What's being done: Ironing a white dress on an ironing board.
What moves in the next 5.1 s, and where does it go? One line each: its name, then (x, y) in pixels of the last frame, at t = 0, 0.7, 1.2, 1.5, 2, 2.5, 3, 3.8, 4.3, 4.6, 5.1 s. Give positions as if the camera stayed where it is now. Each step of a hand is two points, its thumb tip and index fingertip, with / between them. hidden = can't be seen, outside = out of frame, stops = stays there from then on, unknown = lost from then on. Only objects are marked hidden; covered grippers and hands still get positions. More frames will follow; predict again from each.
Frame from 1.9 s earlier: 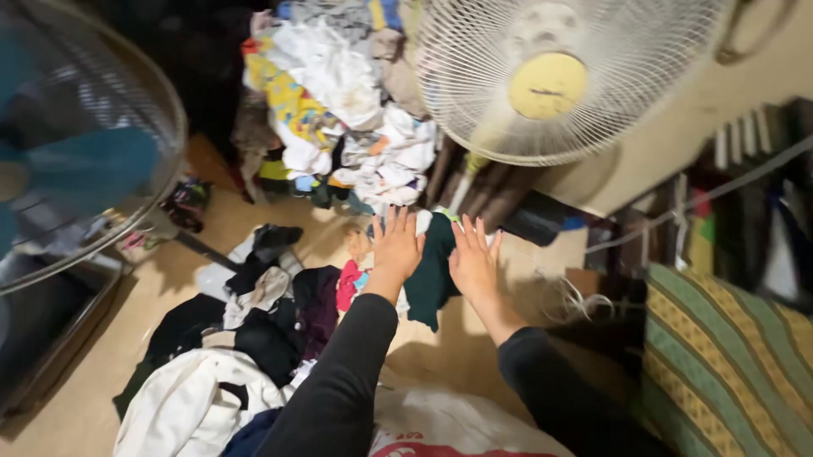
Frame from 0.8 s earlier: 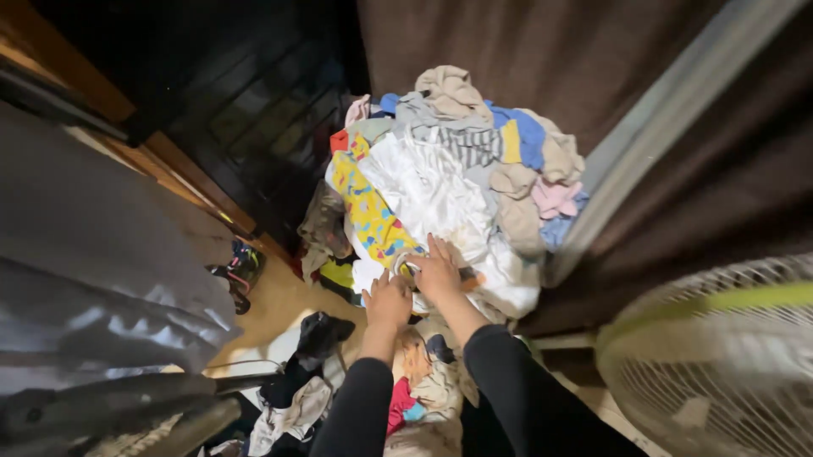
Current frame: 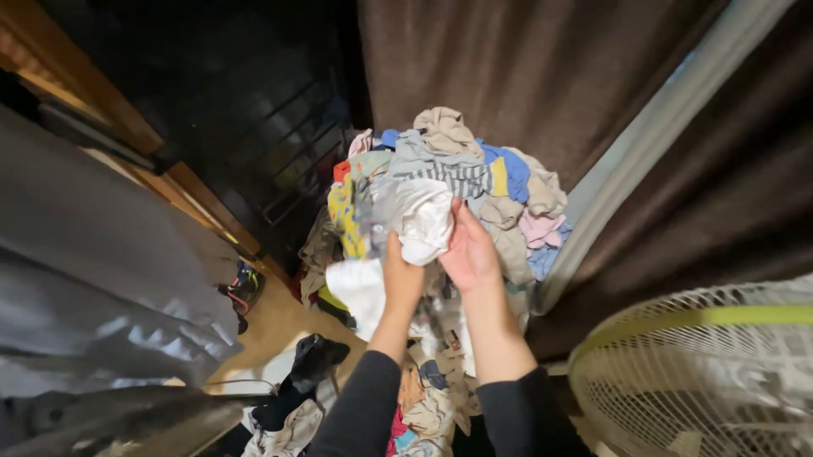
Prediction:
white dress: (417, 226) (507, 338) outside outside outside hidden hidden hidden hidden hidden hidden
left hand: (422, 244)/(406, 228) (489, 278)/(509, 248) (527, 372)/(534, 350) outside outside unknown
right hand: (463, 207)/(451, 199) (545, 299)/(540, 281) outside outside outside unknown

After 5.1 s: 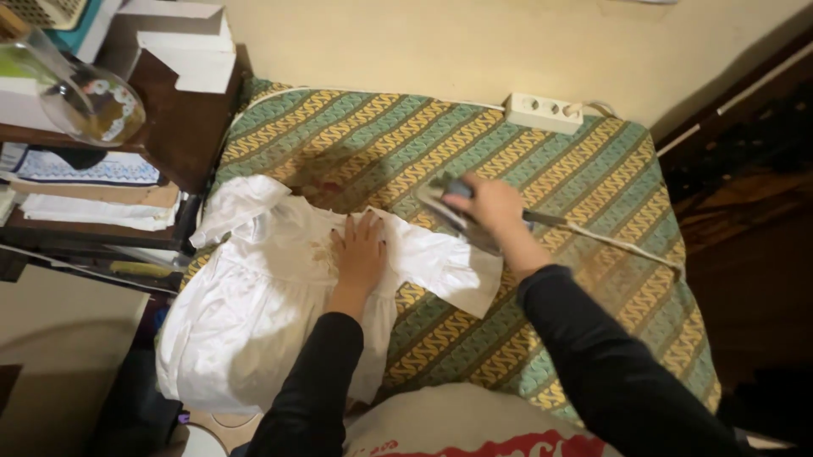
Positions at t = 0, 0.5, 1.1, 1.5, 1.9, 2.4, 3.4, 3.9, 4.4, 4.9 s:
white dress: (290, 286) (298, 286) (299, 291) (283, 291) (279, 289) (270, 292) (287, 287) (282, 302) (332, 317) (367, 169)
grey electric iron: (464, 213) (492, 205) (403, 241) (433, 257) (453, 238) (425, 276) (502, 244) (569, 250) stops
left hand: (383, 245)/(379, 222) (364, 227)/(363, 210) (364, 233)/(358, 217) (359, 228)/(354, 214) (362, 227)/(350, 211) (343, 238)/(342, 220) (388, 233)/(372, 208) (352, 249)/(342, 237) (301, 264)/(291, 251) (271, 104)/(244, 70)
right hand: (447, 194)/(468, 181) (488, 188)/(513, 182) (410, 229)/(432, 224) (460, 233)/(485, 227) (464, 212)/(489, 200) (431, 244)/(448, 229) (492, 238)/(520, 229) (436, 284)/(429, 226) (375, 282)/(375, 260) (464, 56)/outside

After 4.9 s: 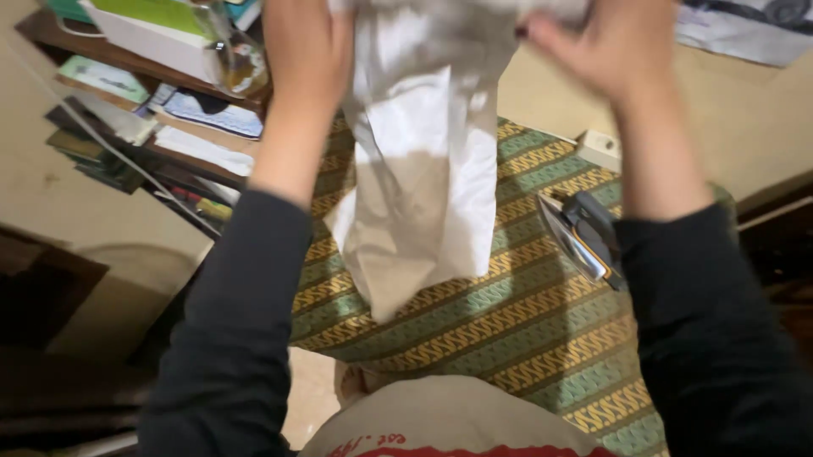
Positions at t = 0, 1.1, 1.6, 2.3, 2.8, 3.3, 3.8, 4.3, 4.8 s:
white dress: (419, 152) (397, 86) (386, 158) (384, 156) (385, 186) (385, 178) (384, 176) (405, 172) (400, 174)
grey electric iron: (584, 236) (584, 236) (584, 236) (584, 236) (584, 236) (471, 239) (426, 265) (372, 247) (474, 244)
left hand: (350, 79)/(334, 46) (365, 128)/(355, 108) (346, 242)/(360, 219) (374, 201)/(383, 202) (361, 265)/(358, 258) (359, 263)/(351, 263) (361, 269)/(352, 266) (318, 258)/(320, 259) (389, 250)/(386, 261)
right hand: (531, 63)/(570, 13) (494, 58)/(469, 54) (518, 236)/(507, 228) (459, 223)/(456, 215) (525, 254)/(499, 226) (496, 235)/(511, 215) (450, 266)/(458, 245) (387, 239)/(408, 231) (479, 233)/(504, 227)

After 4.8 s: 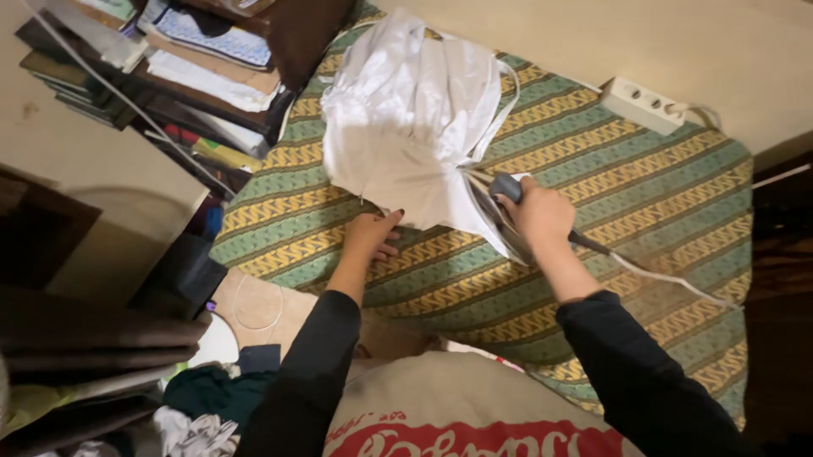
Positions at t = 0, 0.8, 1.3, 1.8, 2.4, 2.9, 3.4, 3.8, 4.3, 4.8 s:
white dress: (413, 133) (404, 136) (400, 138) (381, 189) (426, 153) (404, 62) (412, 128) (409, 129) (416, 163) outside
grey electric iron: (502, 216) (521, 230) (609, 182) stops
left hand: (397, 214)/(393, 225) (368, 221)/(370, 226) (356, 176)/(371, 172) (333, 249)/(334, 218) outside (237, 85)/(258, 44) (386, 263)/(388, 230) (396, 226)/(399, 212) (383, 211)/(380, 215) outside
right hand: (494, 199)/(520, 194) (517, 214)/(545, 211) (502, 116)/(512, 78) (430, 157)/(411, 148) (591, 85)/(594, 33) (549, 143)/(539, 102) (420, 315)/(416, 273) (484, 256)/(494, 238) (519, 204)/(509, 190) outside

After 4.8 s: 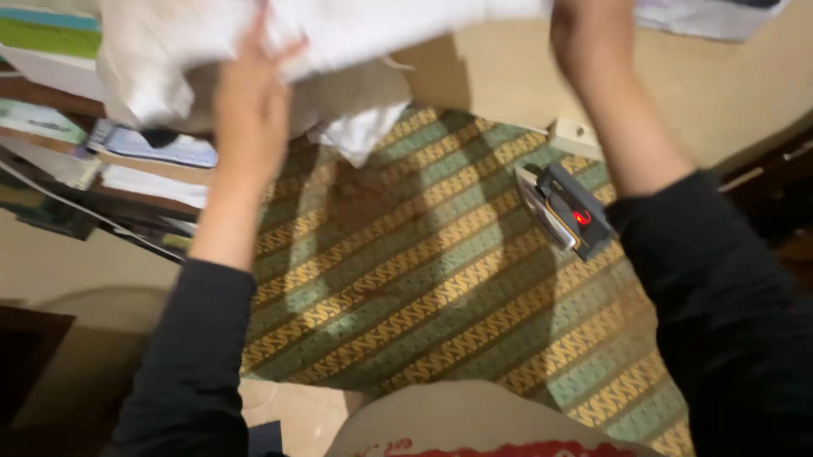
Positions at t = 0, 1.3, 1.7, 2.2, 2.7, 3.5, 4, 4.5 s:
white dress: (318, 57) (349, 177) (345, 170) (345, 170) (347, 171) (351, 174) (328, 152) (301, 177)
grey electric iron: (565, 209) (458, 242) (423, 269) (395, 266) (487, 232) (544, 209) (551, 204) hidden
left hand: (276, 74)/(278, 35) (379, 272)/(367, 279) (339, 269)/(337, 268) (313, 250)/(314, 250) (412, 270)/(410, 257) (395, 277)/(396, 259) (325, 213)/(328, 216) (201, 60)/(180, 40)
right hand: (551, 46)/(522, 29) (447, 240)/(460, 219) (413, 269)/(426, 249) (385, 266)/(401, 246) (477, 208)/(503, 205) (526, 185)/(553, 173) (461, 191)/(451, 188) (444, 117)/(426, 114)

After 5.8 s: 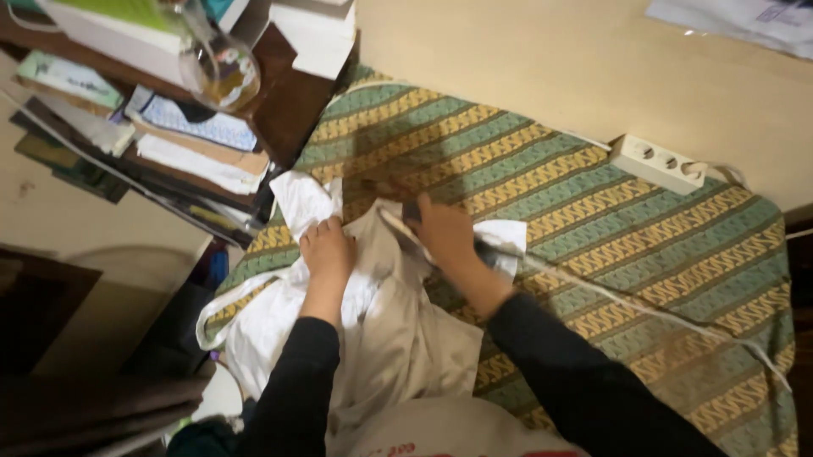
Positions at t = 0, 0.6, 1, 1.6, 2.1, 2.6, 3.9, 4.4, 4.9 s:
white dress: (368, 311) (371, 310) (365, 298) (365, 303) (362, 310) (366, 305) (419, 239) (396, 187) (391, 152)
grey electric iron: (417, 231) (446, 255) (526, 254) (476, 261) (451, 267) (569, 238) (666, 329) stops
left hand: (352, 238)/(338, 224) (370, 220)/(359, 212) (382, 197)/(370, 192) (362, 203)/(361, 200) (353, 211)/(350, 203) (357, 213)/(350, 203) (474, 47)/(475, 27) unknown
right hand: (407, 225)/(423, 206) (443, 234)/(465, 219) (518, 244)/(526, 225) (470, 260)/(485, 242) (446, 256)/(462, 234) (565, 214)/(595, 212) (467, 223)/(471, 194) (452, 217)/(450, 191) (625, 179)/(635, 126)

